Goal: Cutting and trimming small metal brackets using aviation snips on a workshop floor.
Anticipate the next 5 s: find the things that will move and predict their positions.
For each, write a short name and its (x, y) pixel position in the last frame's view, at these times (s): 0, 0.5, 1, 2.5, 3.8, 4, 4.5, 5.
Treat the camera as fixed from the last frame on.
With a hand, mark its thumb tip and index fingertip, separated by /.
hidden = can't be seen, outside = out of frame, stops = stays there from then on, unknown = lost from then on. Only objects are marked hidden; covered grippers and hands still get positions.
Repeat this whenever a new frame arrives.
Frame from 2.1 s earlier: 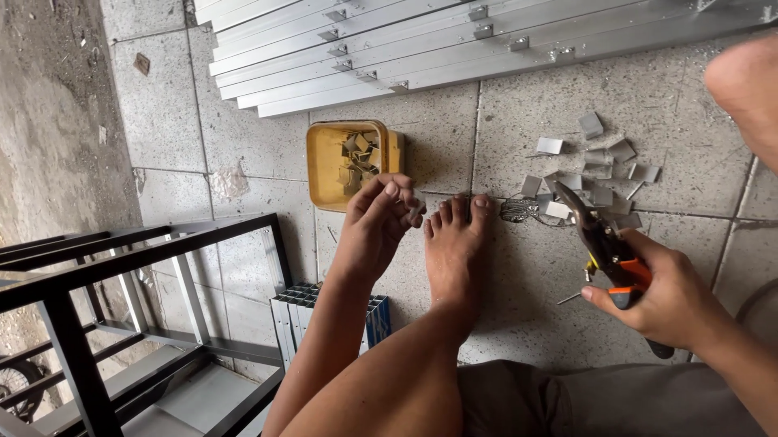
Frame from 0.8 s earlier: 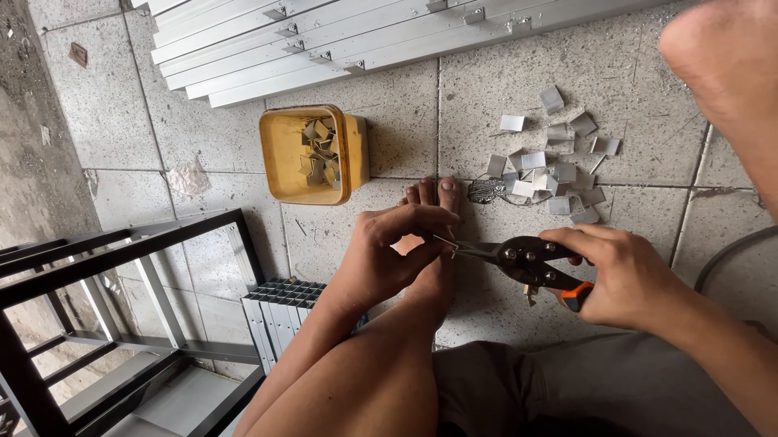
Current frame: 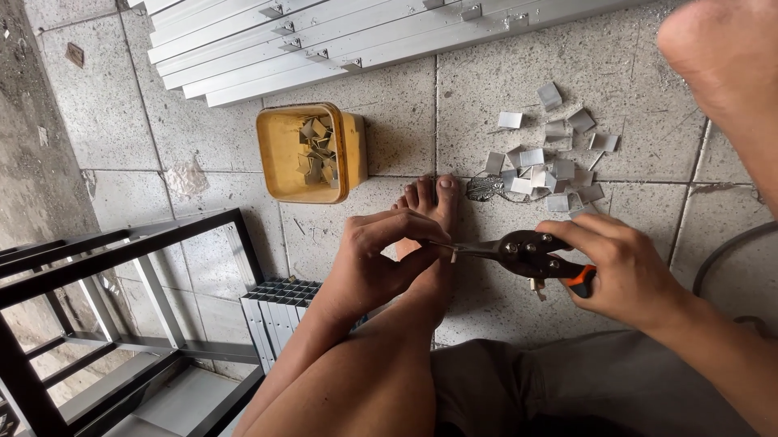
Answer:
aviation snips with orange and black handles: (534, 256) (554, 244) (532, 253) (569, 211) (561, 213) stops
small metal angle bracket: (446, 249) (443, 247) (449, 247) (394, 42) (399, 44) (426, 65) (496, 120) (496, 120)
left hand: (440, 254)/(440, 245) (436, 259)/(430, 234) (439, 254)/(438, 231) (412, 29)/(416, 29) (422, 27)/(424, 33) (434, 35)/(439, 44) (283, 129)/(277, 117) (309, 160)/(299, 165)
right hand: (566, 269)/(539, 229) (562, 263)/(543, 232) (551, 273)/(534, 217) (575, 248)/(571, 225) (571, 252)/(569, 226) (568, 250)/(568, 226) (560, 255)/(564, 236) (557, 259)/(561, 234)

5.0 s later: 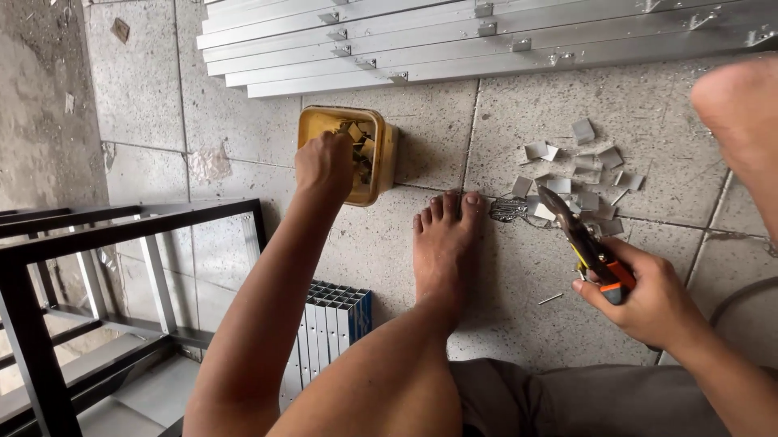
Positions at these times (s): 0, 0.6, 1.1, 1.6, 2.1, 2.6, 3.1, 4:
aviation snips with orange and black handles: (587, 246) (583, 251) (579, 254) (583, 260) (564, 276) (578, 279) (627, 236) (588, 262)
small metal angle bracket: hidden hidden (320, 170) (418, 201) (512, 245) (525, 242) hidden hidden
left hand: (348, 162)/(339, 165) (336, 144)/(328, 154) (339, 164)/(328, 174) (414, 210)/(398, 208) (501, 250)/(498, 238) (509, 245)/(508, 238) (358, 144)/(357, 133) (417, 215)/(409, 204)
right hand: (581, 287)/(587, 263) (586, 293)/(590, 260) (585, 295)/(586, 258) (589, 299)/(583, 255) (572, 310)/(569, 250) (575, 300)/(577, 254) (595, 278)/(612, 242) (589, 298)/(596, 239)

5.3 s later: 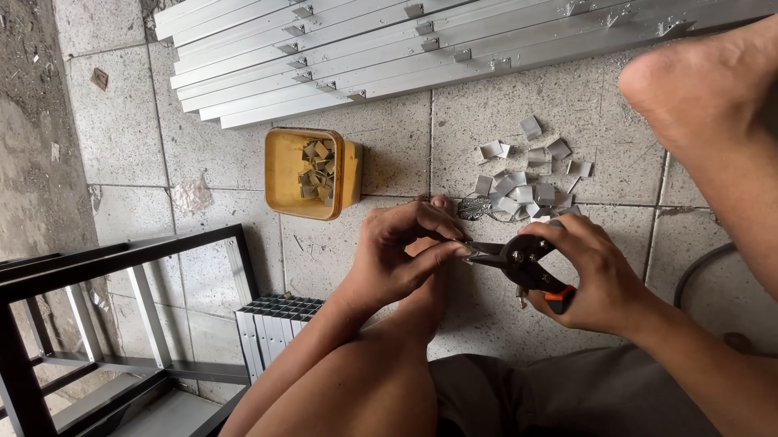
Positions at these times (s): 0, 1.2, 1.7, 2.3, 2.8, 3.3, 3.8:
aviation snips with orange and black handles: (526, 261) (524, 260) (528, 264) (521, 268) (566, 222) (552, 221) (545, 221)
small metal angle bracket: (466, 249) (462, 240) (463, 252) (472, 249) (424, 124) (409, 73) (412, 73)
left hand: (460, 251)/(450, 243) (455, 246)/(447, 241) (453, 252)/(445, 248) (478, 247)/(466, 239) (428, 123)/(421, 114) (406, 70)/(395, 75) (405, 74)/(399, 74)
right hand: (533, 292)/(525, 232) (532, 288)/(535, 232) (541, 284)/(534, 244) (523, 295)/(522, 247) (563, 253)/(567, 228) (554, 256)/(564, 224) (552, 258)/(559, 221)

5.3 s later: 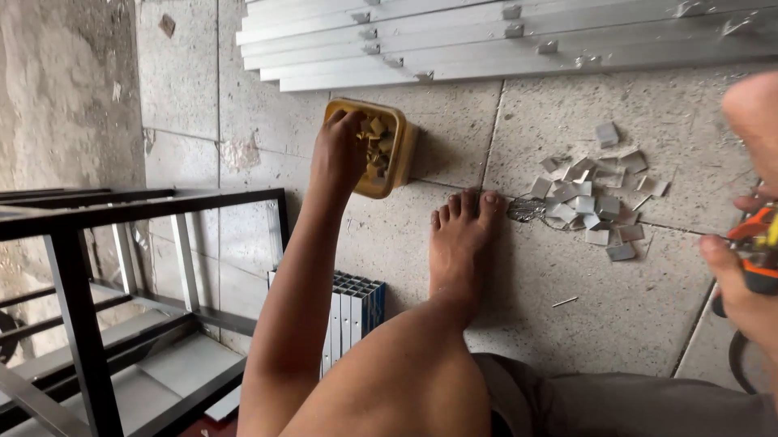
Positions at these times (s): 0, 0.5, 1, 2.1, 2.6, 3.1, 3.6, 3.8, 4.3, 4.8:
aviation snips with orange and black handles: (756, 240) (762, 243) (750, 230) (621, 265) (626, 269) (625, 274) (629, 269) (705, 239) (707, 220) (674, 222)
small metal angle bracket: hidden hidden (337, 143) (564, 242) (573, 255) (579, 264) (588, 262) (592, 206) hidden hidden
left hand: (365, 135)/(370, 116) (383, 134)/(375, 118) (356, 136)/(346, 124) (542, 248)/(543, 242) (556, 255)/(555, 251) (559, 261)/(555, 263) (570, 255)/(567, 251) (582, 210)/(579, 200) (373, 109)/(369, 104) (368, 139)/(370, 144)
right hand: (711, 242)/(751, 199) (730, 224)/(755, 198) (707, 228)/(729, 199) (629, 294)/(637, 229) (642, 297)/(640, 235) (623, 297)/(629, 240) (637, 282)/(643, 248) (660, 262)/(688, 237) (663, 256)/(693, 224) (642, 260)/(673, 227)

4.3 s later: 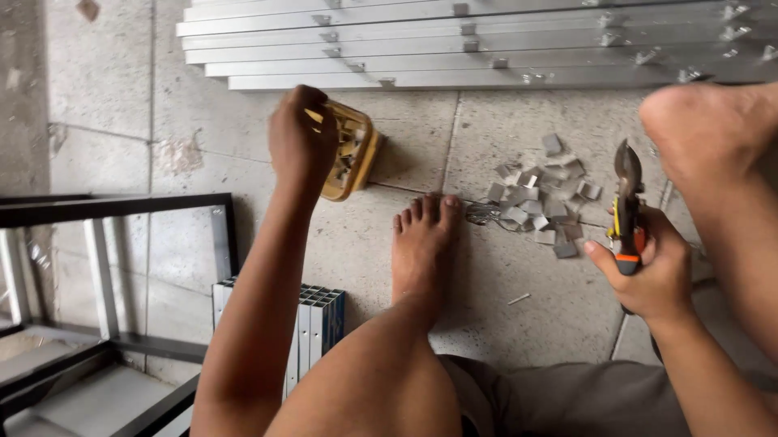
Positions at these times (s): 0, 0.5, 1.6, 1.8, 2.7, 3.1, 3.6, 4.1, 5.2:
aviation snips with orange and black handles: (627, 212) (602, 215) (587, 220) (585, 221) (582, 220) (590, 224) (560, 248) (548, 260) (602, 223)
small metal angle bracket: hidden hidden hidden hidden (328, 156) (385, 179) (514, 229) (515, 238) (512, 212)
left hand: (327, 108)/(322, 103) (320, 140)/(322, 145) (310, 138)/(314, 146) (312, 136)/(316, 150) (333, 172)/(326, 175) (393, 189)/(389, 173) (508, 227)/(502, 220) (514, 237)/(508, 230) (501, 228)/(505, 205)
right hand: (594, 246)/(617, 216) (578, 251)/(601, 220) (571, 258)/(594, 219) (571, 259)/(593, 219) (573, 263)/(595, 215) (580, 265)/(604, 214) (559, 277)/(577, 222) (545, 286)/(556, 228) (578, 252)/(596, 233)

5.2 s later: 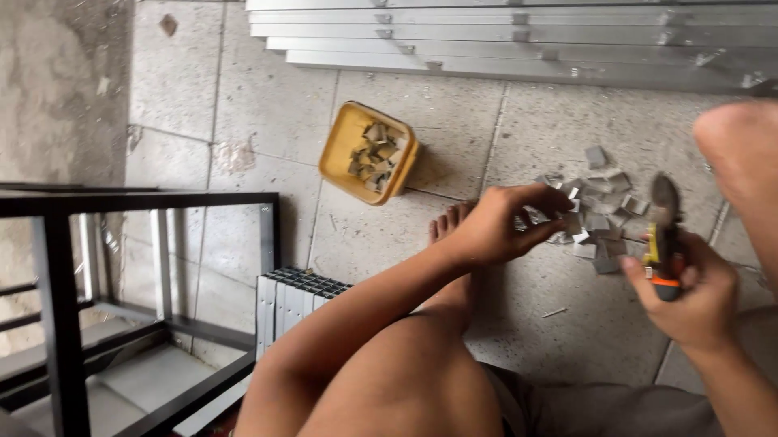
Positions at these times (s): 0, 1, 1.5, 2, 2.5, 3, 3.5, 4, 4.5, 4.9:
aviation snips with orange and black handles: (664, 239) (694, 279) (603, 390) (556, 334) (522, 279) (525, 278) (625, 223) (613, 240) (619, 239) outside
small metal angle bracket: hidden hidden hidden hidden hidden (393, 132) (533, 182) (529, 198) (540, 196) (618, 164)
left hand: (558, 227)/(565, 205) (392, 137)/(390, 139) (406, 148)/(394, 152) (389, 156)/(379, 162) (395, 153)/(390, 148) (397, 135)/(388, 138) (530, 196)/(527, 186) (528, 205)/(544, 165) (540, 203)/(559, 167) (619, 165)/(609, 155)
right hand: (633, 266)/(656, 249) (654, 309)/(686, 275) (574, 427)/(614, 377) (541, 373)/(561, 313) (524, 318)/(525, 267) (529, 311)/(531, 261) (621, 274)/(633, 202) (640, 259)/(631, 219) (643, 259)/(637, 216) (754, 202)/outside

